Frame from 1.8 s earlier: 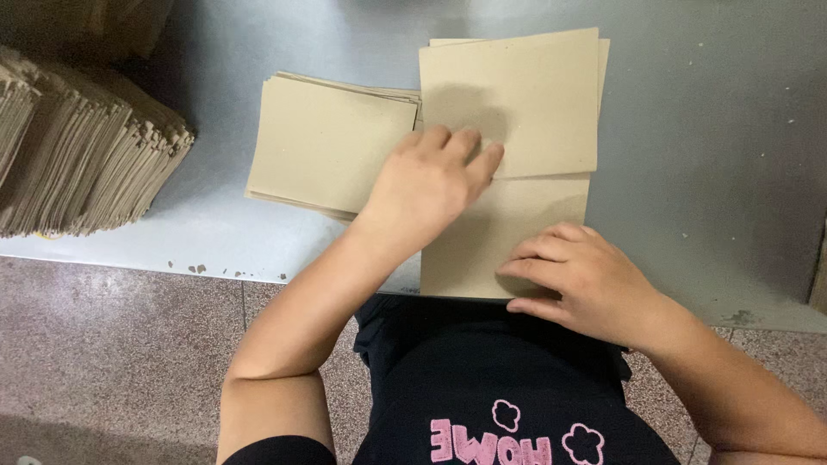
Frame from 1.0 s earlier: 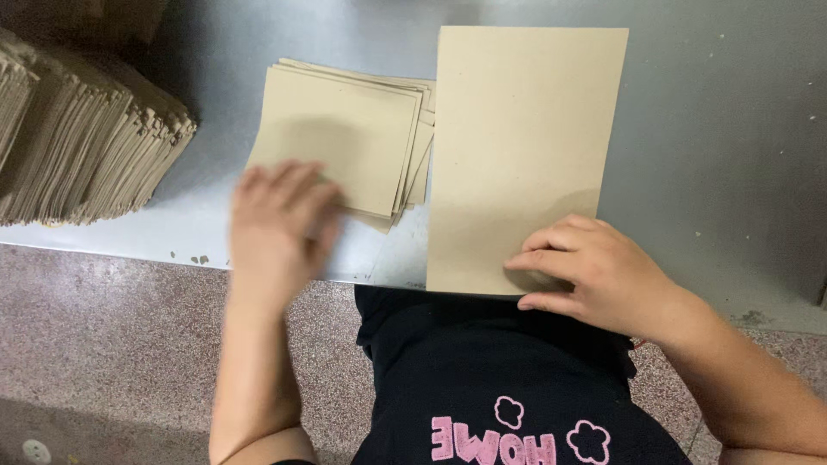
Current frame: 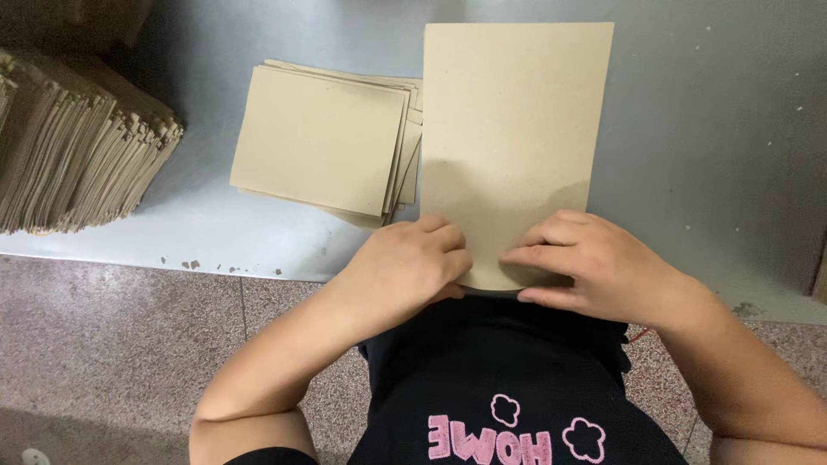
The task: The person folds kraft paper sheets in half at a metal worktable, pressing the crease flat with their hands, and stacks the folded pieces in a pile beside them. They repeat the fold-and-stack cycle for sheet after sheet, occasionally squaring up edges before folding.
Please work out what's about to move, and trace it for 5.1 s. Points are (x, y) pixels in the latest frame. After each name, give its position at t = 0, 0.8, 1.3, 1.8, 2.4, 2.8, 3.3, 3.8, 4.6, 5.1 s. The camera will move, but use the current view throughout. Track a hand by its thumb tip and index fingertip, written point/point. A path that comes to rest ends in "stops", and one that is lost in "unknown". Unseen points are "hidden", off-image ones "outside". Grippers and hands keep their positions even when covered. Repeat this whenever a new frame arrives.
kraft paper sheet: (509, 155) (509, 170) (512, 169) (509, 106) (514, 100) (515, 97) (512, 96) (354, 126) (315, 135) (315, 135)
kraft paper sheet: hidden (501, 245) (501, 245) (501, 245) (501, 245) (501, 245) (501, 245) (510, 157) (523, 178) (513, 116)
left hand: (452, 296)/(453, 270) (437, 219)/(433, 205) (456, 222)/(445, 166) (446, 154)/(449, 112) (470, 166)/(444, 104) (465, 160)/(449, 104) (482, 176)/(512, 139) (338, 183)/(345, 165) (452, 190)/(434, 186) (462, 145)/(456, 120)
right hand: (525, 299)/(506, 259) (569, 249)/(556, 219) (564, 206)/(581, 206) (566, 137)/(657, 63) (558, 138)/(566, 105) (491, 212)/(492, 171) (534, 274)/(541, 245) (511, 290)/(506, 276) (574, 239)/(589, 170) (569, 166)/(625, 94)

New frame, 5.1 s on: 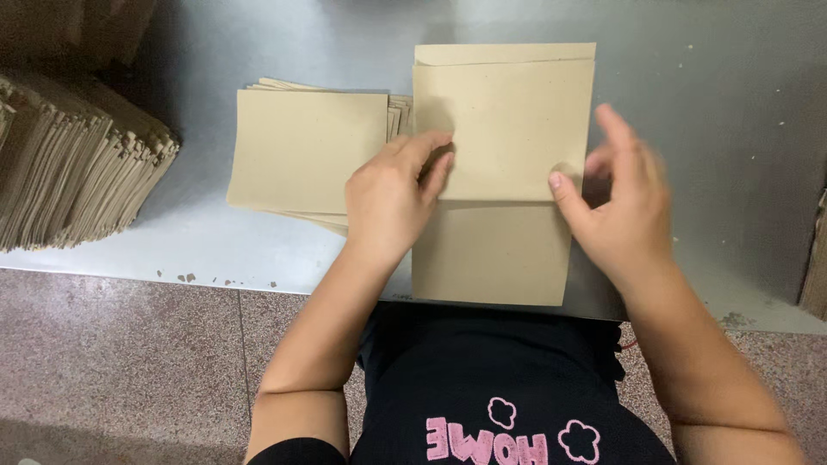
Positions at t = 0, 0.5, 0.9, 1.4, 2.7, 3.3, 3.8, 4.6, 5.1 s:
kraft paper sheet: (501, 132) (501, 134) (504, 132) (316, 157) stops
kraft paper sheet: (491, 251) (491, 251) (491, 251) (499, 169) (498, 168) (509, 122) (502, 113) (501, 113) (484, 112)
left hand: (455, 158)/(448, 134) (435, 195)/(399, 121) (463, 205)/(484, 177) (316, 230)/(314, 207) (451, 301)/(462, 283) (441, 152)/(375, 67) (456, 147)/(436, 92) (451, 203)/(460, 134) (447, 193)/(468, 164)
right hand: (559, 178)/(612, 109) (544, 229)/(541, 212) (502, 307)/(501, 271) (505, 302)/(498, 284) (507, 305)/(502, 287) (570, 148)/(631, 80) (556, 123)/(595, 71) (555, 232)/(570, 205) (506, 304)/(500, 283)

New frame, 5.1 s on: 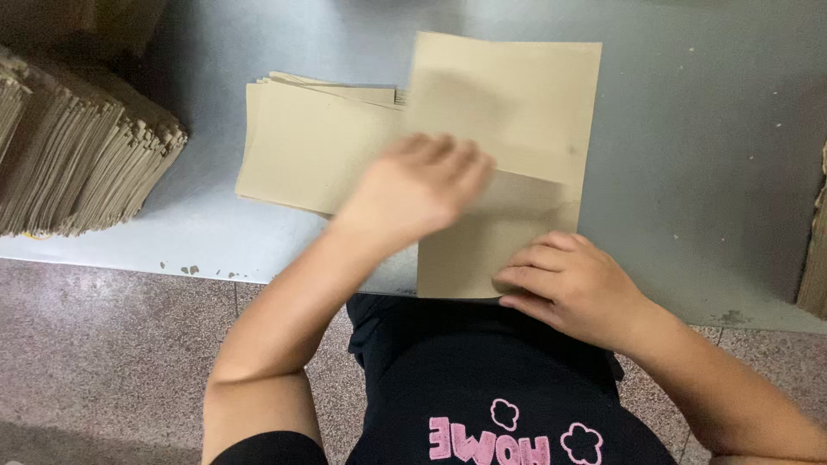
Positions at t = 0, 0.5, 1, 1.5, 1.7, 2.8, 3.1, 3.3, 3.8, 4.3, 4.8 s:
kraft paper sheet: (491, 108) (327, 145) (327, 145) (327, 145) (327, 145) hidden hidden hidden hidden hidden hidden
kraft paper sheet: (498, 226) (507, 163) (520, 122) (512, 110) (509, 108) (333, 153) (330, 142) stops
kraft paper sheet: hidden hidden (492, 242) (492, 242) (492, 242) (492, 242) (506, 162) (505, 188) (508, 110) stops
left hand: (452, 190)/(474, 162) (412, 298)/(409, 214) (444, 164)/(430, 158) (453, 145)/(441, 108) (459, 175)/(436, 118) (308, 209)/(312, 196) (419, 290)/(440, 231) (453, 205)/(424, 197) (456, 116)/(448, 105) (445, 170)/(420, 106) (459, 186)/(477, 159)
right hand: (508, 301)/(502, 280) (511, 295)/(512, 288) (566, 189)/(580, 116) (561, 161)/(591, 108) (481, 211)/(482, 177) (508, 303)/(498, 269) (514, 294)/(508, 282) (562, 251)/(571, 210) (572, 140)/(623, 74) (517, 209)/(517, 181) (514, 307)/(506, 277)

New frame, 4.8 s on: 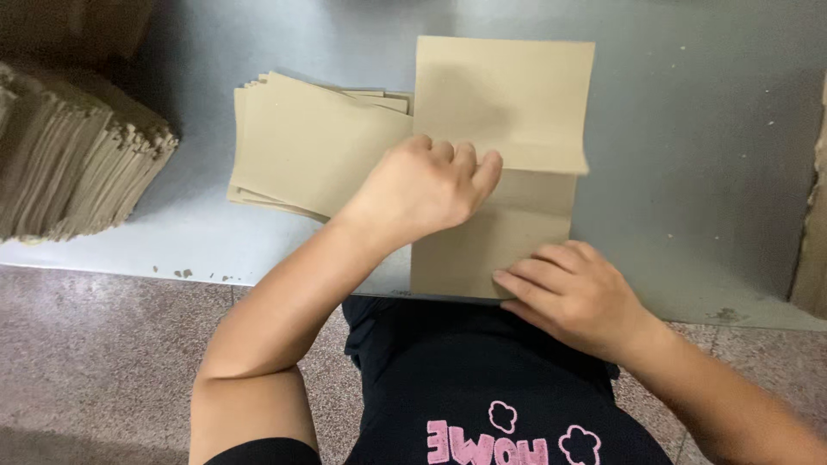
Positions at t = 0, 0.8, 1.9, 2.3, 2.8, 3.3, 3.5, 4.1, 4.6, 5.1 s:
kraft paper sheet: (501, 106) (317, 148) (317, 148) (317, 148) (317, 148) (317, 148) (317, 148) hidden hidden hidden
kraft paper sheet: (491, 235) (497, 167) (516, 164) (506, 116) (504, 108) (501, 111) (500, 105) (320, 157) stops
kraft paper sheet: hidden hidden (489, 242) (489, 242) (489, 242) (489, 242) (489, 242) (489, 242) (498, 167) (497, 168)
left hand: (453, 186)/(471, 159) (453, 307)/(450, 283) (433, 196)/(431, 174) (436, 141)/(422, 100) (463, 170)/(430, 127) (468, 198)/(474, 150) (462, 180)/(481, 150) (354, 237)/(342, 220) (448, 295)/(450, 279) (425, 262)/(452, 236)
right hand: (510, 307)/(502, 276) (512, 300)/(509, 283) (577, 189)/(598, 144) (562, 150)/(614, 88) (485, 205)/(488, 184) (535, 256)/(539, 228) (501, 306)/(496, 278) (507, 305)/(496, 276) (507, 298)/(496, 273) (518, 321)/(498, 266)

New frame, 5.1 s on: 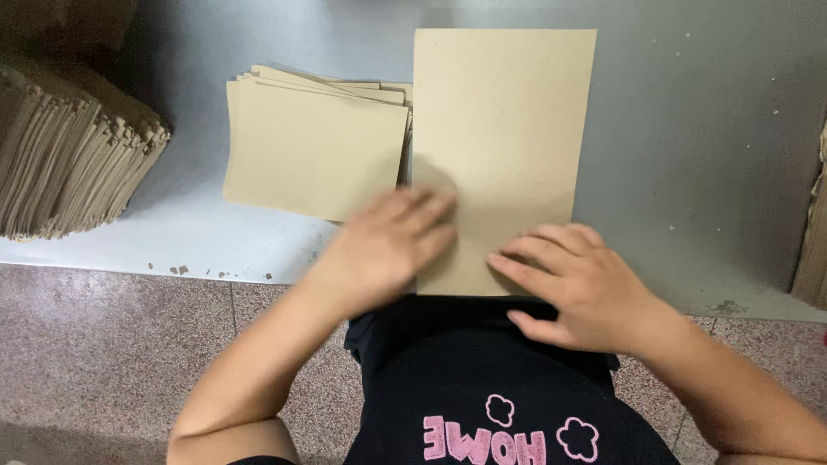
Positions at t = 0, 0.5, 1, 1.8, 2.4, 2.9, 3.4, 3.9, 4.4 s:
kraft paper sheet: (496, 160) (495, 104) (505, 103) (485, 108) (300, 105) stops
kraft paper sheet: hidden (487, 237) (487, 237) (487, 237) (497, 160) (497, 157) (499, 97) stops
left hand: (423, 256)/(450, 230) (432, 129)/(396, 52) (460, 167)/(433, 95) (431, 187)/(456, 159) (431, 302)/(435, 265) (413, 247)/(440, 225) (431, 123)/(406, 59) (450, 166)/(425, 107) (423, 261)/(417, 241)
right hand: (517, 315)/(497, 259) (562, 148)/(601, 86) (494, 202)/(486, 169) (504, 297)/(500, 266) (506, 292)/(494, 263) (537, 295)/(515, 247) (562, 156)/(605, 88) (478, 213)/(475, 176) (525, 166)/(517, 154)

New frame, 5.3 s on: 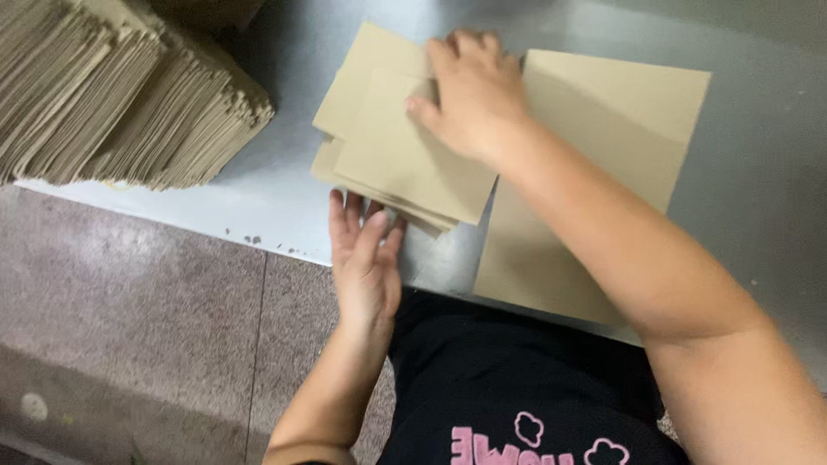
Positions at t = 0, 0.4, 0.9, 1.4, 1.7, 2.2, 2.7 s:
kraft paper sheet: (416, 147) (391, 172) hidden hidden hidden hidden hidden
pile of folded kraft sheets: (392, 161) (369, 193) (350, 179) (358, 215) (376, 225) (383, 218) (398, 225)
left hand: (380, 219)/(335, 188) (354, 200)/(351, 168) (388, 262)/(243, 191) (408, 244)/(271, 239) (438, 244)/(296, 210) (394, 244)/(324, 213) (368, 274)/(346, 232)
right hand: (412, 108)/(434, 55) (407, 161)/(427, 109) (392, 198)/(433, 49) (457, 236)/(445, 131) (377, 306)/(367, 201) (443, 210)/(452, 121) (441, 200)/(434, 162)

